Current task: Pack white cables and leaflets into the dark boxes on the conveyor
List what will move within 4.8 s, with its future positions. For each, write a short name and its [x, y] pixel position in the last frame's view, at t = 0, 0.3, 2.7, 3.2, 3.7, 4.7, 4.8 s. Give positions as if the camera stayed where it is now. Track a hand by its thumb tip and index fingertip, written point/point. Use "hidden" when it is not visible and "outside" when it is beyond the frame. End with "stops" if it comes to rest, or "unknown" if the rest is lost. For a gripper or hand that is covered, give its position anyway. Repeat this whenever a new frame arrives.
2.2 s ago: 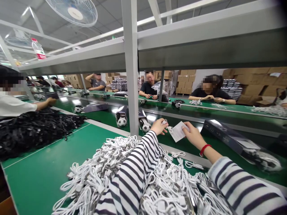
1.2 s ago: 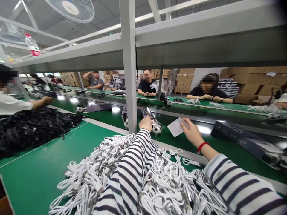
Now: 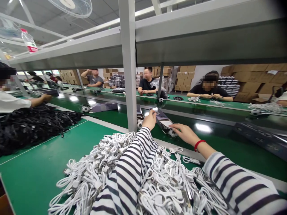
white paper leaflet: [167, 123] [169, 124] [274, 149] stops
white paper leaflet: hidden hidden [271, 187] [250, 163] [229, 139] [197, 132] [197, 133]
black lanyard strap: hidden hidden hidden hidden hidden [159, 105] [154, 97]
left hand: [156, 113]/[155, 113] [153, 116]/[151, 111] [163, 131]/[162, 131] [163, 141]/[163, 141] [168, 134]/[167, 134] [166, 94]/[171, 88] [158, 82]/[162, 73]
right hand: [174, 128]/[169, 127] [173, 128]/[170, 124] [267, 192]/[274, 177] unknown

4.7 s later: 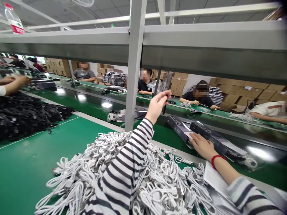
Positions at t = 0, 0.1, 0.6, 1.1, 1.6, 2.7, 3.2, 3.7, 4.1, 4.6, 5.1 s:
white paper leaflet: [189, 135] [188, 136] [197, 139] hidden hidden hidden hidden hidden hidden hidden hidden
black lanyard strap: [165, 107] [163, 100] [130, 71] [3, 182] [88, 135] [73, 141] stops
dark box with football toy: [123, 115] [123, 115] [123, 115] [123, 115] [123, 115] [169, 124] [166, 124] [172, 126] [177, 127] [183, 129] [189, 129]
white paper leaflet: hidden hidden hidden hidden hidden [213, 176] [213, 176] [220, 180] [219, 175] [209, 149] hidden
left hand: [167, 98]/[171, 93] [161, 86]/[165, 79] [118, 29]/[134, 17] outside [87, 122]/[92, 121] [160, 122]/[155, 125] [150, 119]/[150, 115] [156, 126]/[158, 125] [163, 129]/[163, 130] [171, 137]/[171, 135] [161, 126]/[162, 125]
right hand: [191, 139]/[189, 135] [190, 140]/[190, 134] [192, 137]/[190, 138] [189, 141]/[188, 141] [189, 143]/[188, 142] [216, 191]/[204, 158] [216, 182]/[207, 152] [215, 166]/[207, 156] [219, 160]/[208, 151] [218, 142]/[209, 140] [169, 130]/[168, 131]

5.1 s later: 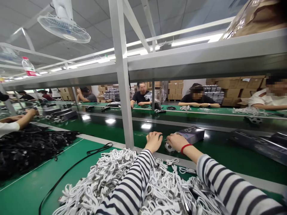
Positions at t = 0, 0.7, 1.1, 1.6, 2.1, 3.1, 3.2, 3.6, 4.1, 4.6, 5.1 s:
dark box with football toy: [188, 136] [198, 137] [204, 138] [211, 140] [219, 141] [238, 144] [241, 145] [243, 154] [243, 154] [243, 154] hidden
white paper leaflet: hidden hidden [186, 137] [198, 139] [204, 139] [222, 125] [224, 124] [233, 116] [252, 146] hidden hidden
left hand: [162, 136]/[163, 135] [165, 142]/[166, 141] [165, 144]/[166, 144] [166, 146]/[167, 146] [166, 146]/[168, 147] [166, 147]/[168, 148] [166, 147]/[168, 148] [167, 148]/[169, 148] [167, 148]/[169, 149] [167, 148]/[169, 149] [173, 165]/[170, 165]
right hand: [169, 139]/[169, 140] [176, 136]/[176, 138] [183, 140]/[186, 138] [195, 142]/[202, 143] [200, 141]/[207, 140] [217, 138]/[211, 134] [217, 135]/[212, 130] [237, 115]/[230, 113] [253, 153]/[246, 149] [213, 135]/[207, 132] [169, 151]/[165, 154]

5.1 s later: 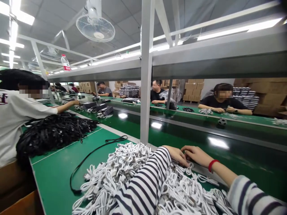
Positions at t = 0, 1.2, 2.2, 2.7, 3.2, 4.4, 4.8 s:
coiled white cable: hidden hidden [193, 175] [194, 167] [188, 152] [183, 148] [184, 150]
left hand: [190, 168]/[186, 167] [195, 175]/[190, 171] [195, 177]/[192, 175] [197, 165]/[196, 163] [190, 148]/[188, 146] [184, 142]/[186, 140] [187, 144]/[188, 144]
right hand: [185, 153]/[180, 155] [187, 154]/[184, 158] [188, 156]/[186, 159] [188, 153]/[185, 155] [188, 142]/[185, 144] [194, 142]/[194, 144] outside/[241, 180]

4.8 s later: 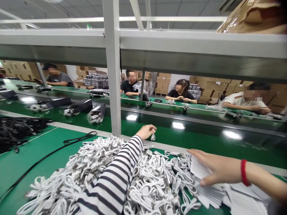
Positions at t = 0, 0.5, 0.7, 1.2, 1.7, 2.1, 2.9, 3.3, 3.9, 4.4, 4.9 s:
coiled white cable: [153, 136] [153, 137] [155, 137] [155, 139] [152, 137] [154, 135] [153, 133] [146, 121] hidden hidden hidden
white paper leaflet: [203, 167] [187, 148] [182, 141] [171, 126] [157, 129] [157, 127] [158, 126] [160, 122] [161, 123] [156, 123] [152, 124]
left hand: [155, 131]/[156, 130] [155, 132]/[154, 132] [157, 133]/[154, 133] [156, 133]/[155, 134] [153, 127]/[153, 130] [151, 127]/[151, 130] [150, 126]/[151, 129] [142, 120]/[144, 120] [133, 124]/[133, 123] [136, 128]/[137, 127] [154, 140]/[153, 144]

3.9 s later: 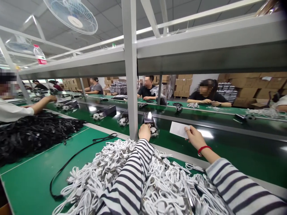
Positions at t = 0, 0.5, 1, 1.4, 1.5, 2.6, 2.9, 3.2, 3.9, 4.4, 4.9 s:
white paper leaflet: [180, 130] [174, 129] [169, 130] [169, 129] [170, 130] [194, 132] stops
coiled white cable: hidden hidden [165, 155] [170, 155] [170, 154] [165, 127] [161, 122] hidden hidden hidden hidden
white paper leaflet: hidden hidden hidden hidden hidden [249, 194] [249, 194] [262, 197] [227, 169] [166, 125] [172, 128]
left hand: [150, 127]/[150, 127] [153, 133]/[154, 132] [173, 148]/[171, 152] [174, 162]/[174, 161] [174, 161]/[174, 160] [167, 126]/[168, 127] [162, 124]/[164, 123] [159, 123]/[160, 121] [159, 128]/[157, 127] [165, 130]/[162, 127] [167, 137]/[170, 131]
right hand: [185, 128]/[185, 132] [181, 129]/[177, 128] [177, 133]/[170, 130] [175, 135]/[168, 131] [175, 135]/[169, 131] [228, 176]/[210, 149] outside/[235, 167] outside/[250, 177] [231, 158]/[230, 163] [177, 126]/[170, 123] [176, 132]/[172, 129]

